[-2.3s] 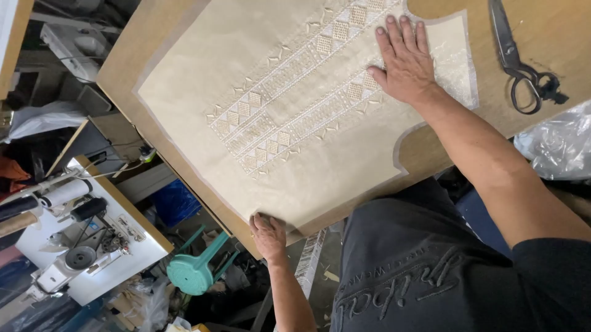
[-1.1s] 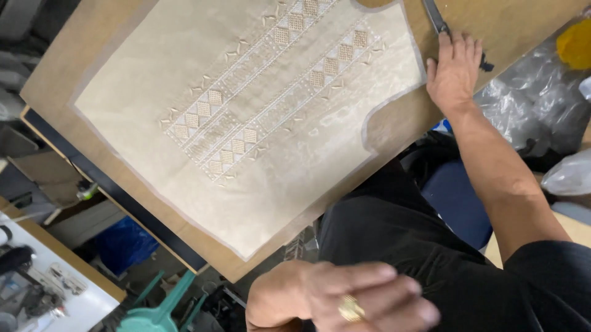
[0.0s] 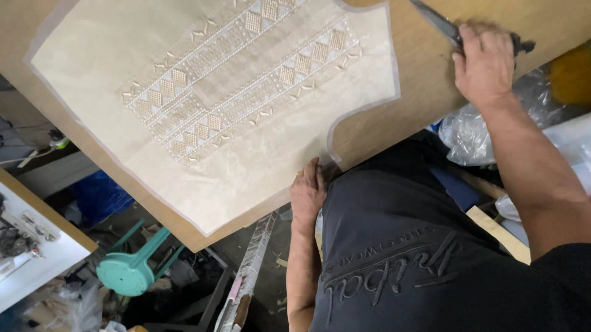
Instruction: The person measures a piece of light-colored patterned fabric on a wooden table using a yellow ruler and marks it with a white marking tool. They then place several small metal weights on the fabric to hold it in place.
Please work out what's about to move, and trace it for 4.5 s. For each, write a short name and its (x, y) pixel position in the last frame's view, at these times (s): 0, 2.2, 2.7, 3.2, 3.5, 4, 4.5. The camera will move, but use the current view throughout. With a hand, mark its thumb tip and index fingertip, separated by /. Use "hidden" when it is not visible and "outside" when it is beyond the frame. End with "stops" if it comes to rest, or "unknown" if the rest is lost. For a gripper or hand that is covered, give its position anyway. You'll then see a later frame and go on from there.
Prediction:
yellow ruler: hidden outside (342, 100) (342, 123) (335, 133) (340, 125) (341, 124)
left hand: (318, 172)/(318, 161) (365, 138)/(360, 127) (348, 161)/(351, 154) (361, 170)/(361, 165) (358, 176)/(357, 169) (361, 170)/(360, 165) (362, 166)/(361, 166)
right hand: (453, 55)/(461, 28) outside (350, 125)/(346, 123) (346, 116)/(343, 119) (359, 98)/(344, 84) (362, 104)/(342, 80) (362, 104)/(342, 80)

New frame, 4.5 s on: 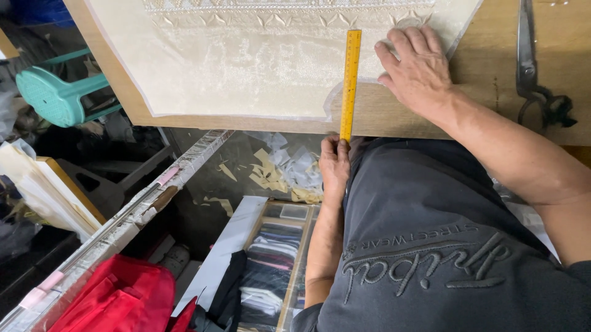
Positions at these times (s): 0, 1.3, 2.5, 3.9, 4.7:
yellow ruler: (349, 87) outside outside (167, 82) (190, 84)
left hand: (342, 141)/(341, 140) (335, 41)/(335, 40) outside (184, 134)/(186, 131) (194, 136)/(195, 130)
right hand: (382, 82)/(381, 42) (379, 84)/(376, 54) (376, 84)/(375, 53) (332, 79)/(334, 66) (245, 95)/(242, 57)

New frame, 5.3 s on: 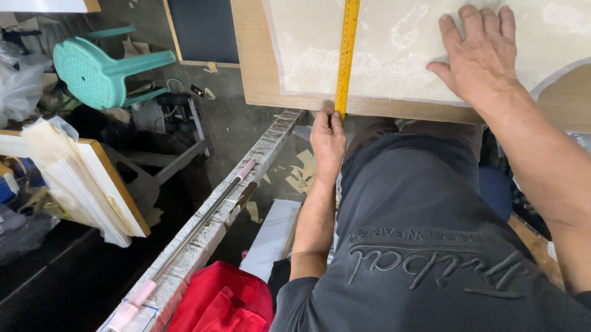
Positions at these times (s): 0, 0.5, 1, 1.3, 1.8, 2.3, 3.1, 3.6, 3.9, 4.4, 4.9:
yellow ruler: (347, 53) (344, 69) (344, 65) outside outside outside outside outside (238, 15) (242, 48) (242, 48)
left hand: (335, 116)/(335, 111) (334, 116)/(334, 112) (333, 120)/(333, 122) (330, 57)/(329, 56) outside outside outside (228, 6)/outside (240, 58)/(237, 52) (285, 109)/(274, 90) (308, 111)/(304, 90)

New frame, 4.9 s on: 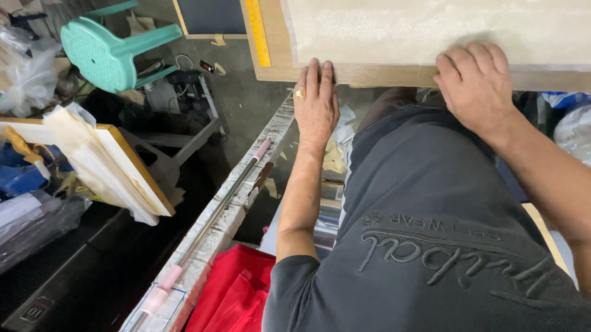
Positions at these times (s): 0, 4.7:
left hand: (332, 86)/(327, 62) outside
right hand: (435, 71)/(442, 58) outside

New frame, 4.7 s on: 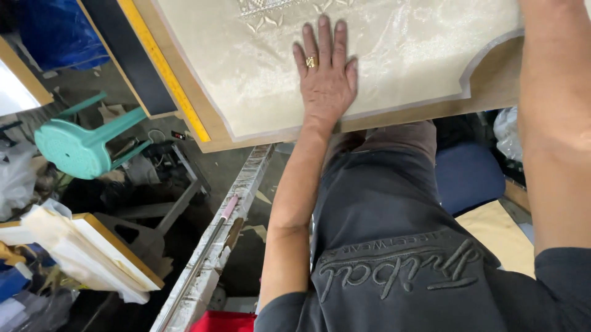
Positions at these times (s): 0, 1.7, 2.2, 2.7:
yellow ruler: (162, 65) (162, 65) (149, 63) (244, 111)
left hand: (357, 57)/(342, 23) (225, 87)/(201, 70) (186, 120)/(177, 118) (267, 166)/(264, 159)

